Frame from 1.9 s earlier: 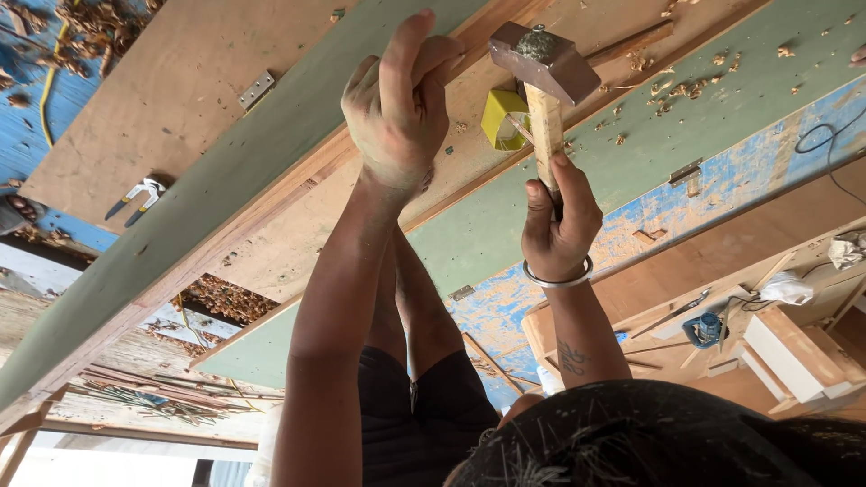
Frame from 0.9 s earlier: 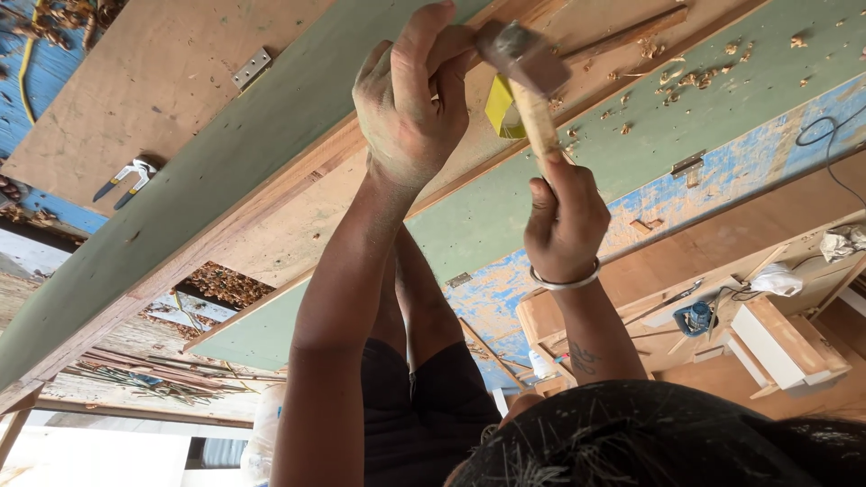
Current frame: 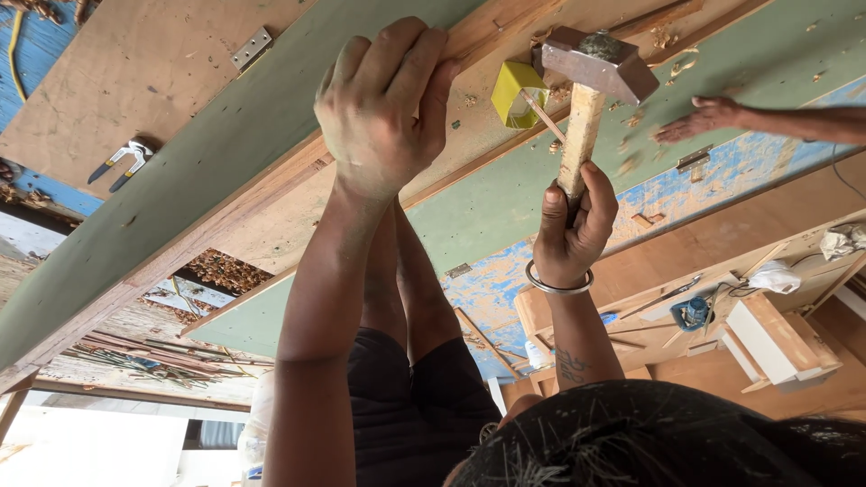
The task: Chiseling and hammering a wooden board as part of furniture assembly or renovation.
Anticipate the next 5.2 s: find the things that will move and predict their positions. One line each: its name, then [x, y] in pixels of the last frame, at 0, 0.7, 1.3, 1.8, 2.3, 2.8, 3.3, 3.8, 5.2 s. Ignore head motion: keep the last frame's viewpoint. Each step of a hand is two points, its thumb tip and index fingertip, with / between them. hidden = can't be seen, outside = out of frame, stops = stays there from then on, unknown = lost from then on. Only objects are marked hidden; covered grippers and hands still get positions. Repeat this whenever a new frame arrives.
hammer with wooden handle: [586, 108] [550, 86] [642, 203] [552, 76] [642, 202] [542, 74] [624, 151] [563, 89] [581, 177]
left hand: [453, 54]/[438, 34] [455, 55]/[440, 33] [445, 53]/[439, 28] [445, 54]/[443, 18] [449, 51]/[442, 16] [446, 51]/[444, 16] [450, 45]/[444, 25] [444, 46]/[443, 24] [511, 217]/[513, 208]
right hand: [554, 192]/[591, 167] [565, 175]/[580, 152] [585, 196]/[587, 184] [557, 171]/[573, 150] [568, 194]/[578, 179] [559, 169]/[577, 144] [570, 192]/[605, 174] [556, 170]/[579, 142] [514, 216]/[513, 217]

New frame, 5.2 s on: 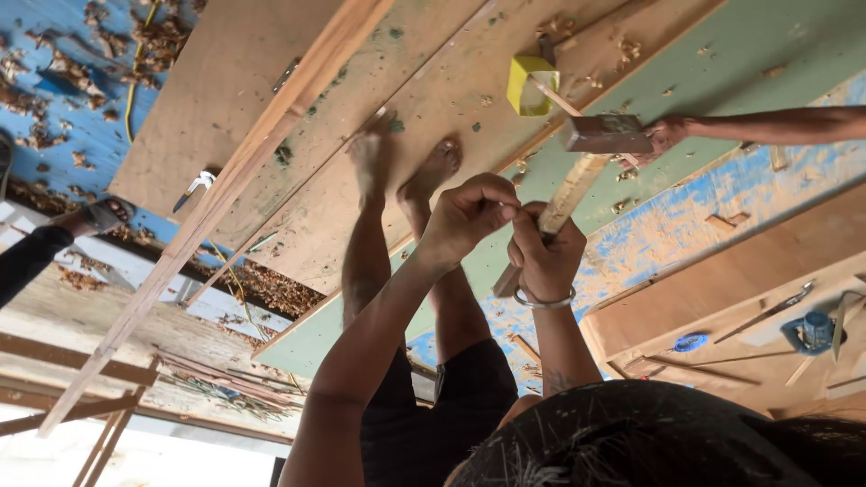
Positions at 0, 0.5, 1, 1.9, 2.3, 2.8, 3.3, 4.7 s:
hammer with wooden handle: [582, 173] [524, 194] [486, 199] [419, 158] [427, 133] [504, 141] [479, 136] [506, 207]
left hand: [512, 213]/[514, 205] [426, 193]/[423, 182] [315, 93]/[312, 93] [350, 96]/[332, 97] [352, 98]/[332, 98] [369, 120]/[336, 92] [365, 117]/[339, 82] [356, 105]/[346, 83]
right hand: [519, 213]/[519, 214] [469, 238]/[469, 234] [450, 241]/[454, 242] [443, 214]/[435, 196] [451, 202]/[447, 179] [485, 217]/[510, 194] [472, 212]/[492, 188] [478, 219]/[486, 206]

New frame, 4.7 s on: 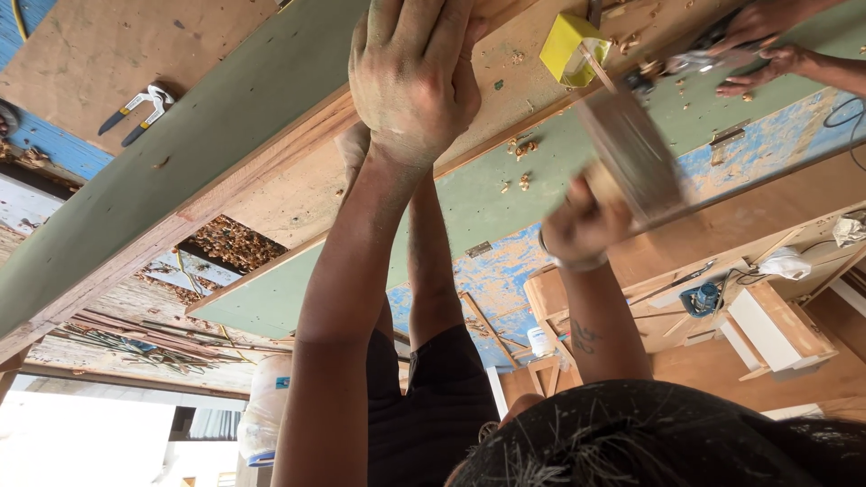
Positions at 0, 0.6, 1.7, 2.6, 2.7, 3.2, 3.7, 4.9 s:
hammer with wooden handle: [625, 169] [622, 120] [556, 207] [430, 207] [447, 209] [489, 209] [499, 189] [443, 212]
left hand: [468, 19]/outside [474, 11]/outside [439, 128]/[435, 108] [375, 236]/[387, 219] [379, 231]/[394, 226] [383, 220]/[385, 222] [337, 148]/[343, 139] [344, 144]/[329, 129]
right hand: [580, 181]/[602, 165] [578, 161]/[607, 147] [496, 221]/[508, 209] [392, 249]/[398, 229] [397, 251]/[401, 240] [433, 250]/[432, 249] [453, 239]/[455, 236] [463, 262]/[464, 252]

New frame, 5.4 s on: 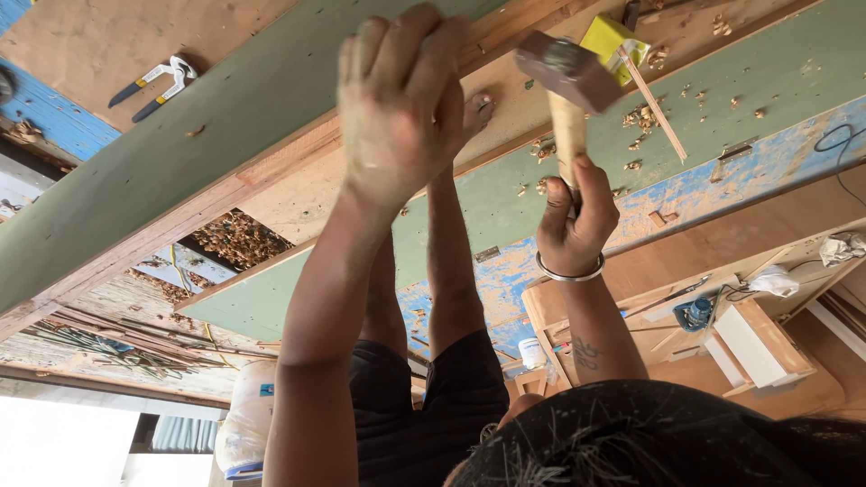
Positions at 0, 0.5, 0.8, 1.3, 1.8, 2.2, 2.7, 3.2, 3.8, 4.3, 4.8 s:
hammer with wooden handle: [568, 108] [593, 103] [632, 130] [582, 128] [573, 190] [614, 194] [505, 69] [559, 5] [489, 27] [567, 135] [577, 153]
left hand: [459, 82]/[454, 18] [485, 96]/[439, 42] [476, 97]/[436, 41] [466, 98]/[429, 42] [466, 100]/[433, 40] [459, 92]/[433, 39] [418, 81]/[417, 45] [405, 87]/[404, 45] [392, 87]/[402, 40] [402, 84]/[405, 37] [406, 70]/[412, 33]
right hand: [549, 181]/[576, 159] [555, 189]/[594, 164] [575, 195]/[622, 182] [557, 187]/[580, 168] [555, 199]/[573, 177] [577, 216]/[616, 206] [559, 156]/[562, 113] [606, 42]/[569, 3] [583, 110]/[535, 61] [551, 205]/[580, 187] [539, 191]/[565, 177]

